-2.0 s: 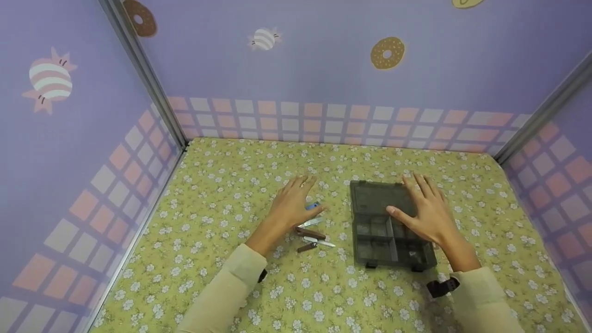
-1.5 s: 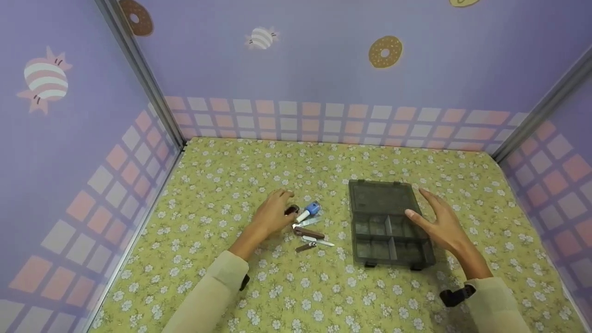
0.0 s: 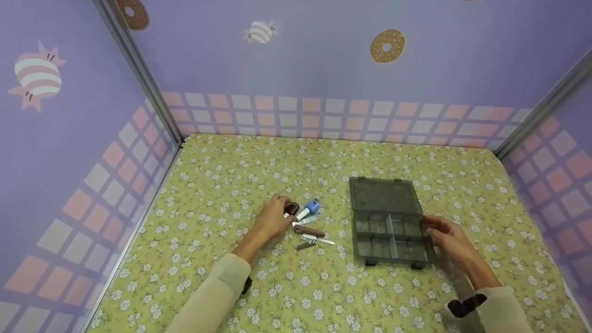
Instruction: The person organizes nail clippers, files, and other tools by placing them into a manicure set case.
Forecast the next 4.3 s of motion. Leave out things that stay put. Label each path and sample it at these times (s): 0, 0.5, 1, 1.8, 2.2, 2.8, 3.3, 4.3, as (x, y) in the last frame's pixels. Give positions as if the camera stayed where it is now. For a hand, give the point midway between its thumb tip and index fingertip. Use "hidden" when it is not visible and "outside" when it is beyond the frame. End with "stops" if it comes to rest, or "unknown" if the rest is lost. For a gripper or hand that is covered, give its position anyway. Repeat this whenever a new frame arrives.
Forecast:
dark red nail polish bottle: (290, 209) (290, 210) (300, 207) (343, 214) (363, 217) (378, 223) (379, 226) (374, 228)
left hand: (289, 205) (290, 205) (303, 203) (344, 211) (363, 213) (379, 220) (378, 223) (353, 210)

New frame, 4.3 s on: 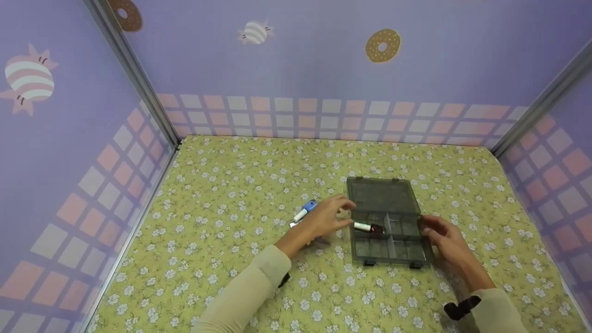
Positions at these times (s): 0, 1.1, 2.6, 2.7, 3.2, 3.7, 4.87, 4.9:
blue nail polish bottle: (306, 209) (306, 209) (312, 206) (315, 206) (344, 211) (364, 214) (377, 220) (377, 221)
left hand: (351, 211) (311, 198) (313, 201) (317, 201) (345, 207) (365, 210) (380, 215) (380, 215)

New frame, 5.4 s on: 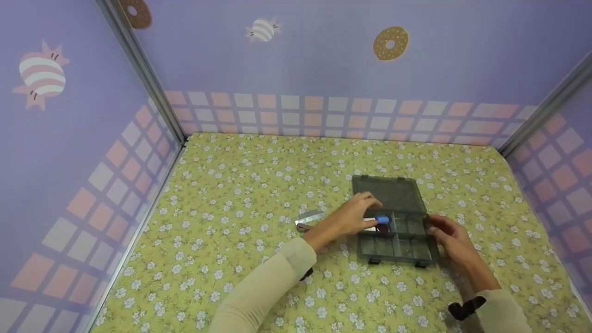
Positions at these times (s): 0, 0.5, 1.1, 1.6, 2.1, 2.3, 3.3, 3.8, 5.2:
thin metal nail file: (309, 219) (309, 219) (309, 219) (309, 219) (316, 218) (317, 218) (316, 220) (322, 213) (389, 236)
left hand: (376, 211) (346, 201) (317, 201) (313, 210) (311, 212) (312, 213) (313, 216) (320, 210) (383, 232)

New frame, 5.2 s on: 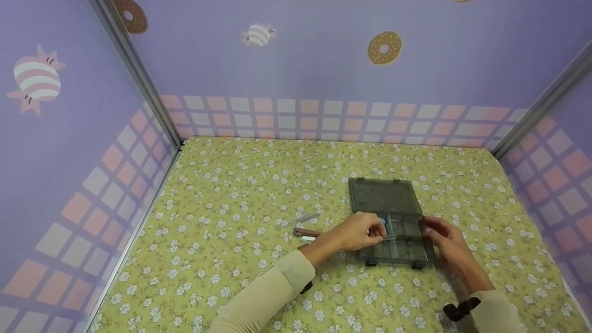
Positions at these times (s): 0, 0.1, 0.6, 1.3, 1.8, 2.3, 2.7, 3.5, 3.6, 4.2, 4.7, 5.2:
thin metal nail file: (386, 238) (387, 239) (385, 246) (374, 248) stops
thin metal nail file: (307, 218) (307, 218) (307, 218) (307, 218) (307, 218) (307, 218) (307, 218) (307, 219) (307, 219) (314, 214) (350, 219) (368, 229)
left hand: (380, 234) (380, 236) (380, 240) (349, 221) (321, 210) (308, 207) (302, 210) (301, 212) (301, 212) (310, 210) (345, 217) (363, 225)

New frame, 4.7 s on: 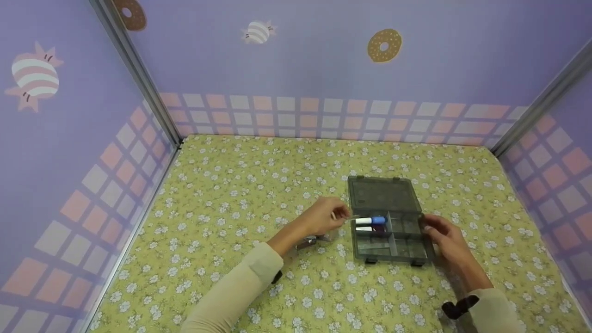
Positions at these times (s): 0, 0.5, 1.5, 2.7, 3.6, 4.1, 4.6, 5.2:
thin metal nail file: (350, 217) (368, 227) (384, 242) (372, 244) stops
left hand: (344, 215) (362, 223) (378, 236) (355, 223) (319, 207) (312, 206) (306, 208) (307, 210)

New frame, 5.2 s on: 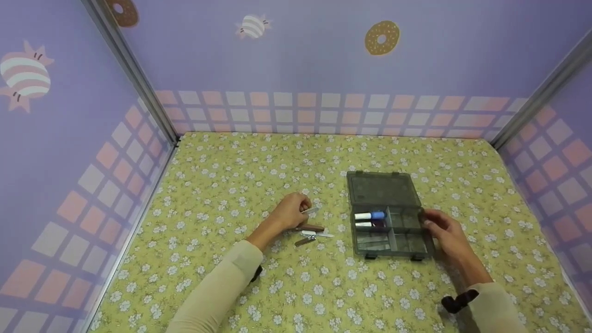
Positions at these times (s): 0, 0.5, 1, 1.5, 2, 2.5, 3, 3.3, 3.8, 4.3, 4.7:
thin metal nail file: (309, 210) (309, 210) (313, 210) (334, 214) (362, 224) (378, 230) (384, 234) (382, 236) (373, 242) stops
left hand: (306, 207) (306, 207) (310, 207) (331, 210) (356, 219) (372, 226) (379, 230) (378, 229) (360, 217) (333, 212) (319, 214)

